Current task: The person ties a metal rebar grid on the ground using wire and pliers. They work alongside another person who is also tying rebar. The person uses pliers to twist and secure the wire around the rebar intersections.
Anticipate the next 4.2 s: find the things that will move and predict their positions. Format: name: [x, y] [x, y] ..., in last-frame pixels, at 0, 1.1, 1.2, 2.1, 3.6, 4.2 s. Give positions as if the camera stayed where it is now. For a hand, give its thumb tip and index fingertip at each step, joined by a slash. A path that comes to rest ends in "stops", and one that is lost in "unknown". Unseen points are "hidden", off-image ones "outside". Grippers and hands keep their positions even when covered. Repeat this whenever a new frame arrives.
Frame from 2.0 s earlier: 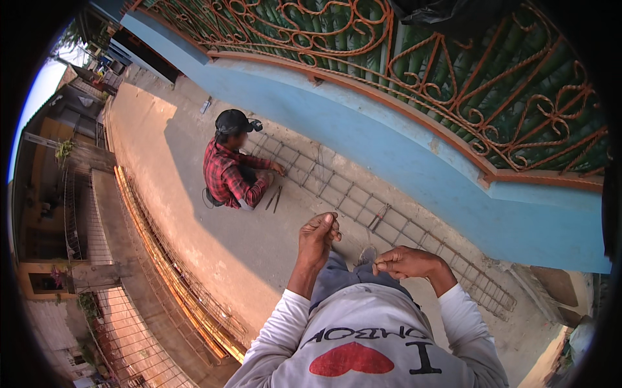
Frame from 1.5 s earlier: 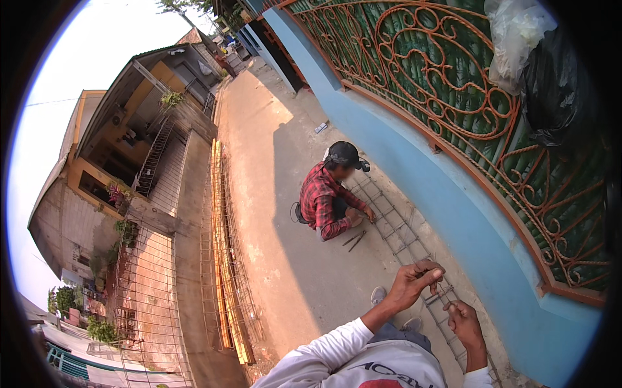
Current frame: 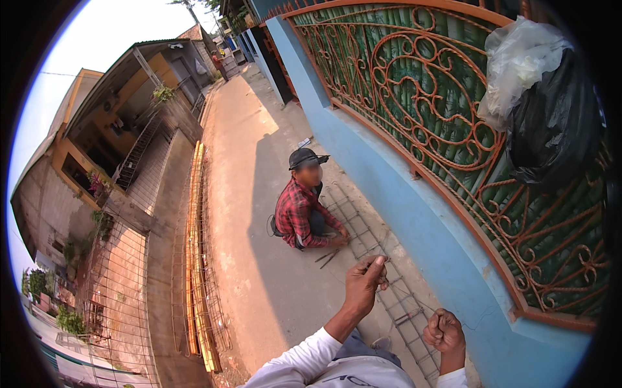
thin tie wire: [413, 294] [380, 300] [380, 301] [385, 312] [382, 295] [379, 299]
left hand: [381, 259]/[386, 260] [370, 248]/[366, 262] [381, 248]/[379, 260] [375, 252]/[369, 264] [358, 255]/[365, 258] [354, 256]/[361, 258]
right hand: [443, 318]/[434, 323] [389, 318]/[383, 319] [384, 335]/[378, 340] [391, 350]/[383, 351] [396, 320]/[394, 315] [395, 324]/[395, 317]

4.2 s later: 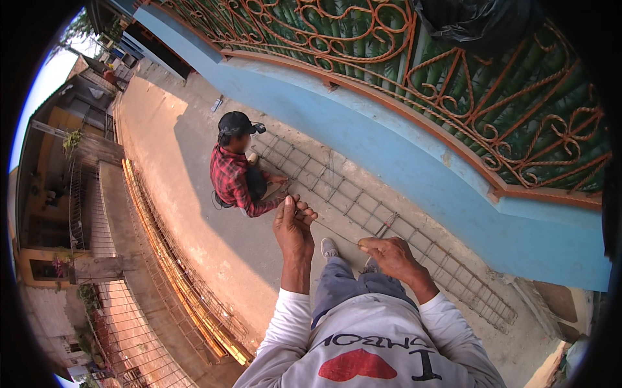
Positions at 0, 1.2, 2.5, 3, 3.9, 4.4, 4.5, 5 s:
thin tie wire: [336, 232] [345, 255] [348, 261] [357, 263] [341, 255] [338, 257] [352, 260] [367, 264]
left hand: [286, 198]/[296, 196] [324, 230]/[331, 232] [331, 243]/[338, 245] [353, 256]/[350, 258] [302, 233]/[308, 236] [316, 217]/[316, 224] [340, 239]/[335, 244] [349, 275]/[349, 274]
right hand: [367, 250]/[363, 243] [354, 261]/[352, 258] [355, 265]/[354, 261] [371, 265]/[371, 266] [360, 272]/[356, 274] [377, 274]/[373, 275] [386, 267]/[382, 267] [393, 263]/[393, 264]

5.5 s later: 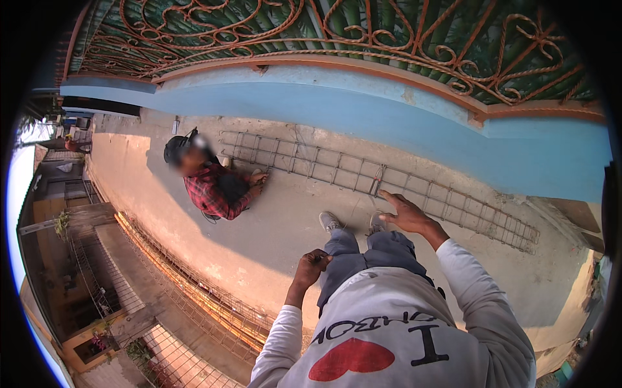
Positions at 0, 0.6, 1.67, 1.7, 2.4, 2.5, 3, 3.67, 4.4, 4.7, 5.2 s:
thin tie wire: [348, 242] [344, 268] [323, 235] [326, 234] [345, 210] [347, 206] [338, 201] [339, 193] [336, 186] stops
left hand: [332, 260]/[329, 261] [310, 290]/[314, 284] [313, 253]/[311, 256] [316, 251]/[315, 254] [325, 188]/[325, 187] [326, 183]/[325, 182] [292, 177]/[290, 173] [328, 177]/[328, 175] [334, 178]/[333, 174] [331, 178]/[332, 175] [326, 186]/[328, 184]
right hand: [382, 215]/[382, 200] [387, 260]/[385, 257] [328, 221]/[324, 221] [331, 221]/[326, 221] [346, 213]/[342, 211] [347, 209]/[344, 207] [337, 205]/[335, 203] [336, 196]/[337, 192] [334, 188]/[334, 187] stops

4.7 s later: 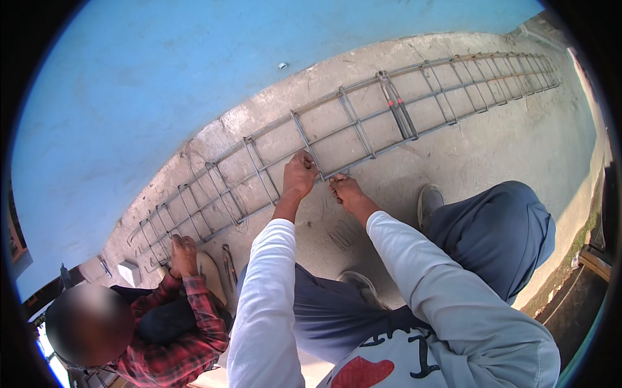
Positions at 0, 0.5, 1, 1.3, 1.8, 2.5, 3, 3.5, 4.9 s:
thin tie wire: [329, 178] [325, 181] [320, 184] [323, 182] [324, 181] [323, 180] [330, 182] [322, 188] [332, 191]
left hand: [315, 168]/[311, 163] [319, 189]/[320, 182] [321, 193]/[314, 182] [323, 188]/[317, 183] [322, 179]/[314, 168] [316, 174]/[315, 172] [329, 191]/[331, 179] [322, 186]/[322, 175] [292, 148]/[289, 145]
right hand: [329, 181]/[328, 181] [324, 181]/[325, 184] [323, 183]/[329, 184] [325, 184]/[331, 187] [324, 183]/[328, 184] [329, 187]/[327, 186] [332, 183]/[329, 183] [328, 193]/[332, 197] [404, 119]/[409, 101]

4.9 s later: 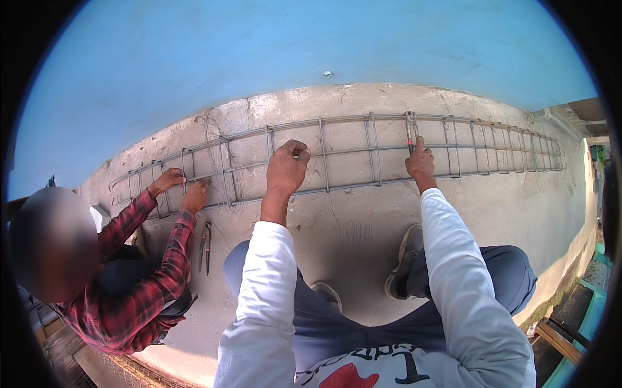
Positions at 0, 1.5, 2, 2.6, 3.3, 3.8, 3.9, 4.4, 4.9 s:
red and black handled pliers: [413, 139] [348, 208] [351, 216] [344, 229] [346, 222] [352, 227] [351, 222] [363, 215] [355, 218]
left hand: [308, 152]/[304, 148] [338, 204]/[338, 198] [333, 196]/[335, 200] [343, 195]/[346, 198] [347, 194]/[348, 200] [346, 192]/[346, 201] [348, 192]/[347, 201] [353, 179]/[356, 189] [345, 171]/[355, 176]
right hand: [410, 157]/[420, 142] [362, 216]/[358, 200] [350, 228]/[356, 226] [342, 230]/[343, 238] [343, 236]/[343, 246] [349, 234]/[358, 233] [349, 237]/[355, 239] [359, 223]/[367, 215] [358, 205]/[346, 212]

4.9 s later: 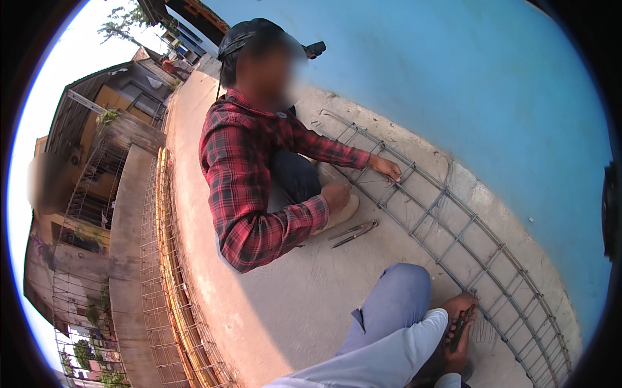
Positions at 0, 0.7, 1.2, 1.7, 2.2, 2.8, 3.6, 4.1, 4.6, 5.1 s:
red and black handled pliers: [459, 326] [500, 309] [502, 336] [492, 344] stops
thin tie wire: hidden hidden hidden hidden [534, 258] [548, 241] [486, 275] [493, 250] [490, 241] [496, 248]
left hand: [480, 293]/[479, 302] [505, 277]/[503, 276] [514, 271]/[509, 275] [524, 251]/[524, 261] [530, 260]/[524, 257] [514, 284]/[517, 286] [488, 249]/[490, 247] [494, 237]/[493, 233] [499, 233]/[496, 234] [500, 241]/[500, 242]
right hand: [471, 320]/[461, 317] [500, 307]/[499, 302] [495, 334]/[506, 339] [512, 284]/[505, 274] [528, 265]/[528, 262] [539, 246]/[537, 243] [486, 282]/[486, 280] [491, 255]/[490, 252] [490, 245]/[488, 245] [494, 245]/[493, 247]

